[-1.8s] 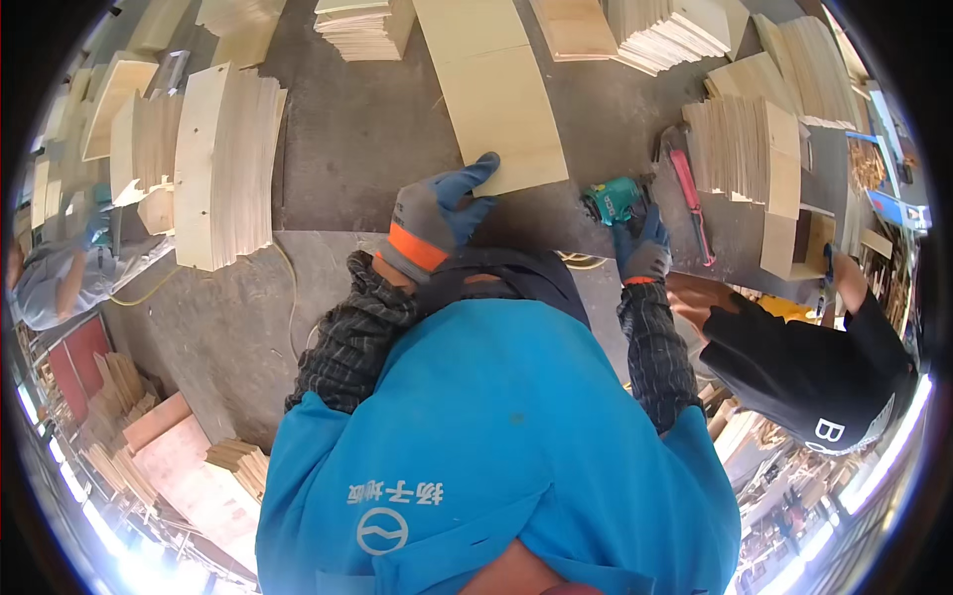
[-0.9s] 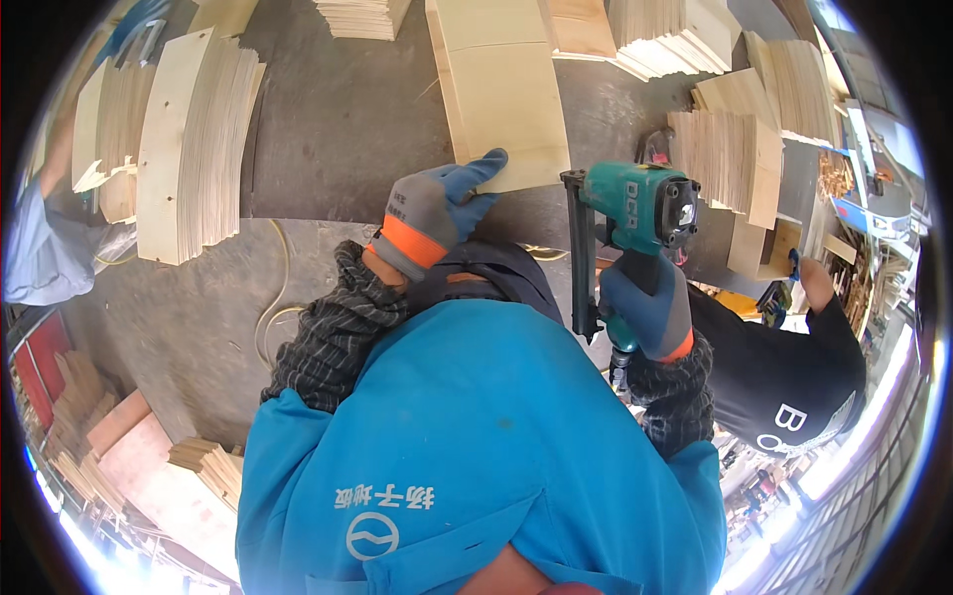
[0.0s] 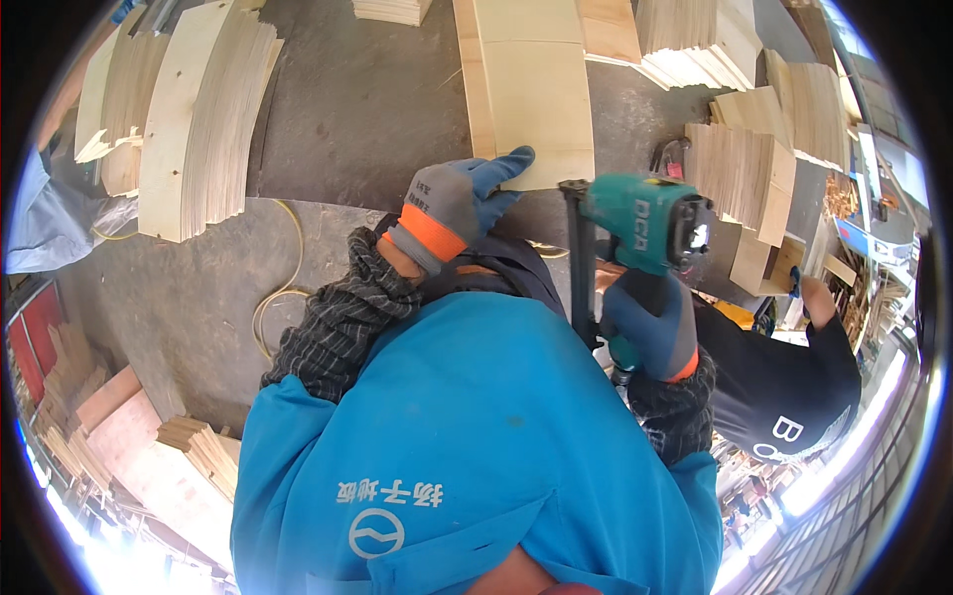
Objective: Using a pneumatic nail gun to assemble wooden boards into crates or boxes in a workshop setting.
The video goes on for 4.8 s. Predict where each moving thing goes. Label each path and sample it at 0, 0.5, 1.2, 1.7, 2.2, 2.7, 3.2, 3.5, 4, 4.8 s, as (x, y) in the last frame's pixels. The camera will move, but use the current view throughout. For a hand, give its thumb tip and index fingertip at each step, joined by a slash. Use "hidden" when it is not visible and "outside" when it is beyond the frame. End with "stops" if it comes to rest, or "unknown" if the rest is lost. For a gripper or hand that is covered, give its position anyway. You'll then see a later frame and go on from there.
teal pneumatic nail gun: (631, 245) (594, 241) (607, 246) (633, 249) (654, 249) (636, 193) (617, 191) (649, 194) stops
wooden box frame: (529, 92) (528, 89) (528, 89) (529, 89) (528, 87) (513, 69) (487, 193) (460, 175) (554, 76) (552, 37)
left hand: (510, 197)/(523, 156) (503, 198)/(526, 153) (507, 198)/(527, 155) (511, 193)/(532, 153) (511, 199)/(519, 155) (480, 126)/(476, 101) (493, 204)/(525, 117) (541, 222)/(554, 164) (610, 203)/(648, 172) (502, 122)/(503, 91)
right hand: (606, 298)/(608, 284) (572, 294)/(577, 282) (581, 292)/(584, 291) (607, 294)/(608, 289) (630, 292)/(630, 279) (633, 220)/(654, 198) (595, 210)/(639, 192) (592, 217)/(601, 187) (590, 213)/(568, 206) (581, 140)/(587, 111)

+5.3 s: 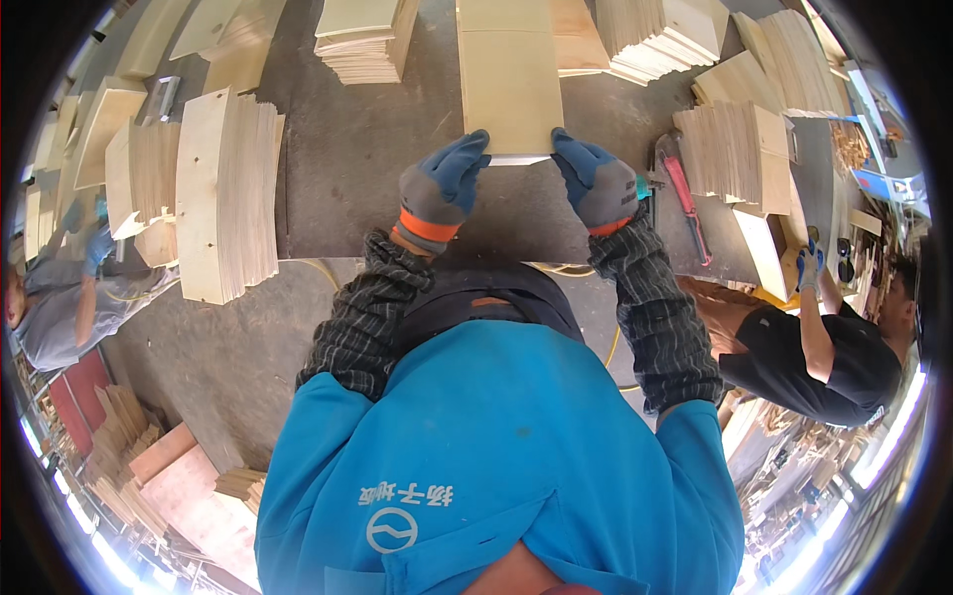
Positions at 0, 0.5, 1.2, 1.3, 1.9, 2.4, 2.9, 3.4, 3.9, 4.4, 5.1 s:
teal pneumatic nail gun: (643, 189) (643, 189) (643, 189) (643, 189) (628, 201) (649, 218) (539, 185) (540, 184) (573, 195) (598, 190) (594, 192)
right hand: (564, 165)/(557, 136) (566, 168)/(555, 134) (563, 169)/(553, 137) (560, 165)/(552, 136) (604, 234)/(647, 210) (641, 256)/(635, 248) (549, 242)/(549, 239) (549, 239)/(539, 215) (571, 243)/(565, 217) (599, 241)/(584, 229) (598, 238)/(584, 205)

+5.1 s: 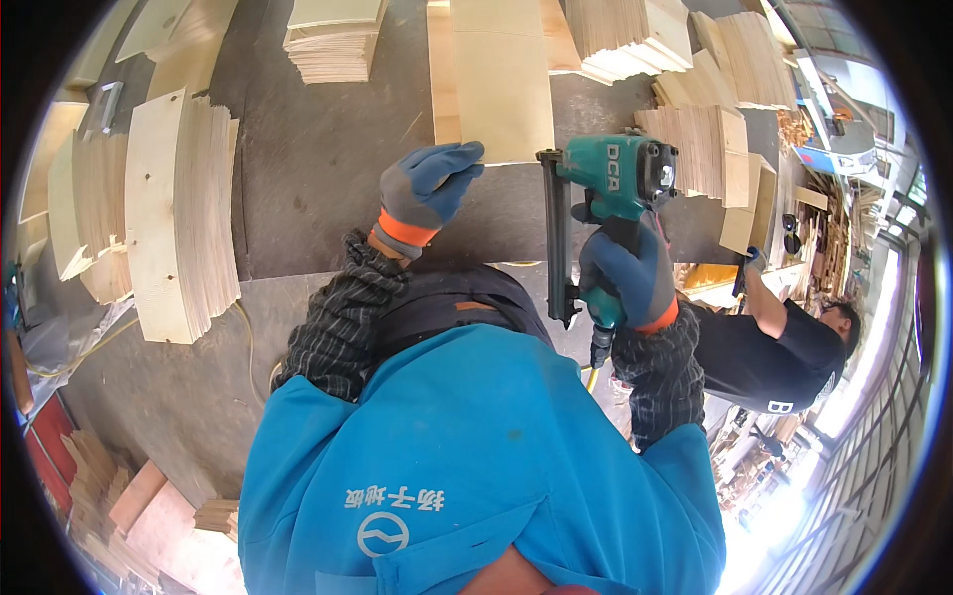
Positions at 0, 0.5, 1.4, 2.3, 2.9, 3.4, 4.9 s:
teal pneumatic nail gun: (603, 205) (628, 215) (657, 231) (663, 215) (626, 185) (596, 190) (570, 138)
wooden box frame: (494, 77) (492, 76) (494, 74) (479, 61) stops
left hand: (475, 170)/(474, 156) (471, 165)/(471, 151) (472, 169)/(471, 157) (571, 268)/(567, 195) (524, 222)/(512, 211) (542, 183)/(553, 203) (524, 139)/(520, 148)
right hand: (601, 246)/(580, 212) (619, 254)/(598, 228) (651, 268)/(631, 223) (635, 225)/(617, 205) (602, 174)/(585, 163) (582, 189)/(556, 176) (693, 122)/(694, 126)

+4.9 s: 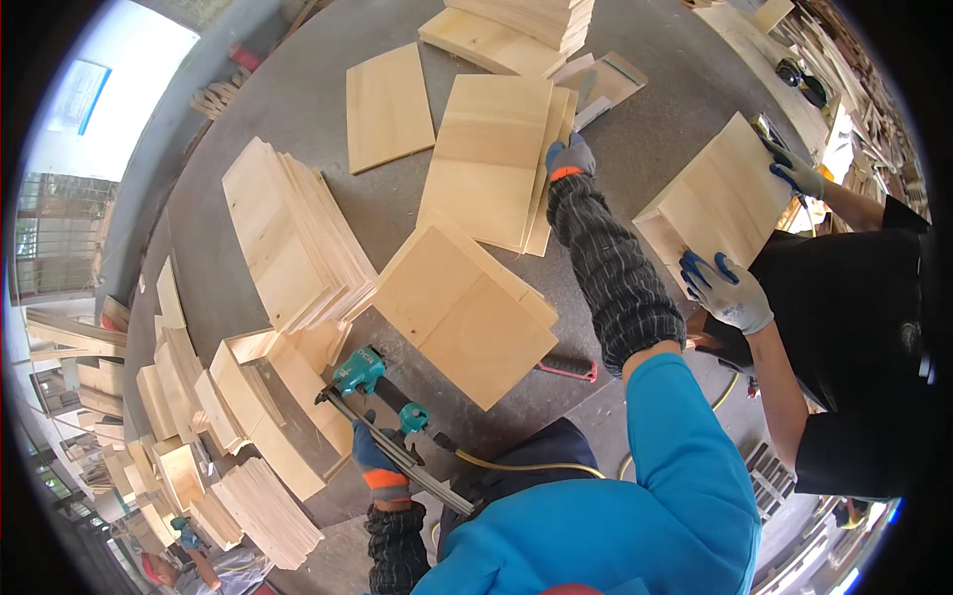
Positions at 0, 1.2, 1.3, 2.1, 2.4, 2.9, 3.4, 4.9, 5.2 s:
teal pneumatic nail gun: (375, 399) (380, 402) (380, 401) (382, 396) (393, 393) (427, 418) (425, 419) (418, 422) (403, 421)
strip of nails: hidden hidden hidden (625, 55) (627, 5) (394, 428) hidden hidden hidden
left hand: (354, 422)/(372, 413) (358, 430)/(374, 420) (358, 431)/(374, 420) (371, 428)/(384, 414) (388, 420)/(400, 402) (423, 432)/(436, 423) (440, 431)/(454, 423) (437, 446)/(447, 427) (446, 452)/(432, 431)
right hand: (554, 139)/(567, 135) (594, 95)/(607, 91) (595, 94)/(607, 91) (625, 67)/(633, 65) (653, 49)/(652, 35) (416, 452)/(415, 428) (420, 440)/(424, 419) (505, 517)/(504, 483) (462, 503)/(459, 469)

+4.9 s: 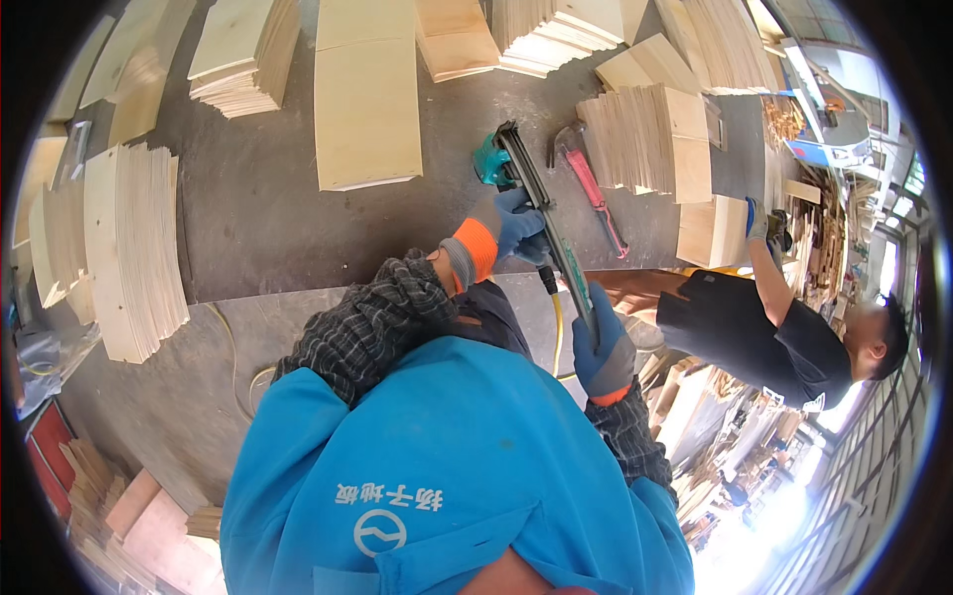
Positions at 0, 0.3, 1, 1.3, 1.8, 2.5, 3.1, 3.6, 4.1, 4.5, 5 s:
teal pneumatic nail gun: (521, 190) (525, 177) (526, 158) (518, 182) (528, 189) (523, 169) (535, 178) stops
wooden box frame: (366, 86) (366, 86) (366, 86) (366, 86) (366, 86) (393, 94) (370, 184) (345, 175) stops
wide plywood panel with knots: (127, 48) (127, 48) (127, 48) (127, 48) (127, 48) (127, 48) (127, 48) (127, 48) (134, 29) (151, 24) hidden
left hand: (541, 221)/(548, 211) (534, 235)/(548, 203) (554, 222)/(546, 203) (540, 238)/(543, 219) (423, 248)/(421, 228) (380, 161)/(386, 147) (371, 287)/(373, 253) (251, 270)/(234, 251) (141, 75)/(132, 74) (146, 85)/(139, 70) unknown
right hand: (578, 324)/(598, 285) (577, 283)/(603, 243) (574, 171)/(598, 143) (578, 219)/(571, 208) (550, 241)/(543, 235) (527, 217)/(539, 182) (455, 283)/(449, 247) (434, 226)/(423, 214) (432, 261)/(432, 222) (463, 316)/(481, 290) (482, 260)/(501, 223)

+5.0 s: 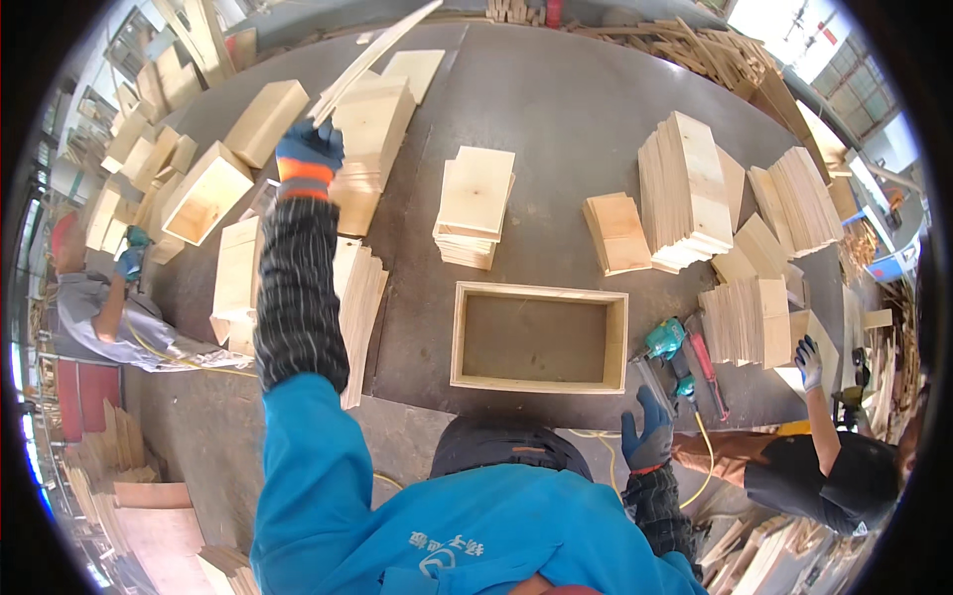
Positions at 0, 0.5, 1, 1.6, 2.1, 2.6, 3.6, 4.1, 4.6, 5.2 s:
teal pneumatic nail gun: (664, 357) (664, 357) (664, 357) (664, 357) (664, 357) (664, 357) (664, 357) (657, 351) (650, 356) (681, 432)
wide plywood panel with knots: (369, 59) (336, 194) (557, 336) (533, 339) (534, 336) stops
left hand: (312, 124)/(321, 118) (526, 344)/(567, 360) (530, 425)/(544, 401) (448, 392)/(432, 356) (444, 380)/(437, 353) (441, 378)/(443, 357) (563, 400)/(576, 369) (571, 391)/(583, 371) stops
right hand: (629, 416)/(647, 389) (616, 340)/(645, 263) (669, 340)/(673, 320) (622, 324)/(650, 292) (611, 395)/(618, 368) (615, 392)/(614, 367) (614, 393)/(613, 367) (664, 366)/(679, 351) (658, 364)/(668, 350) (670, 446)/(670, 434)

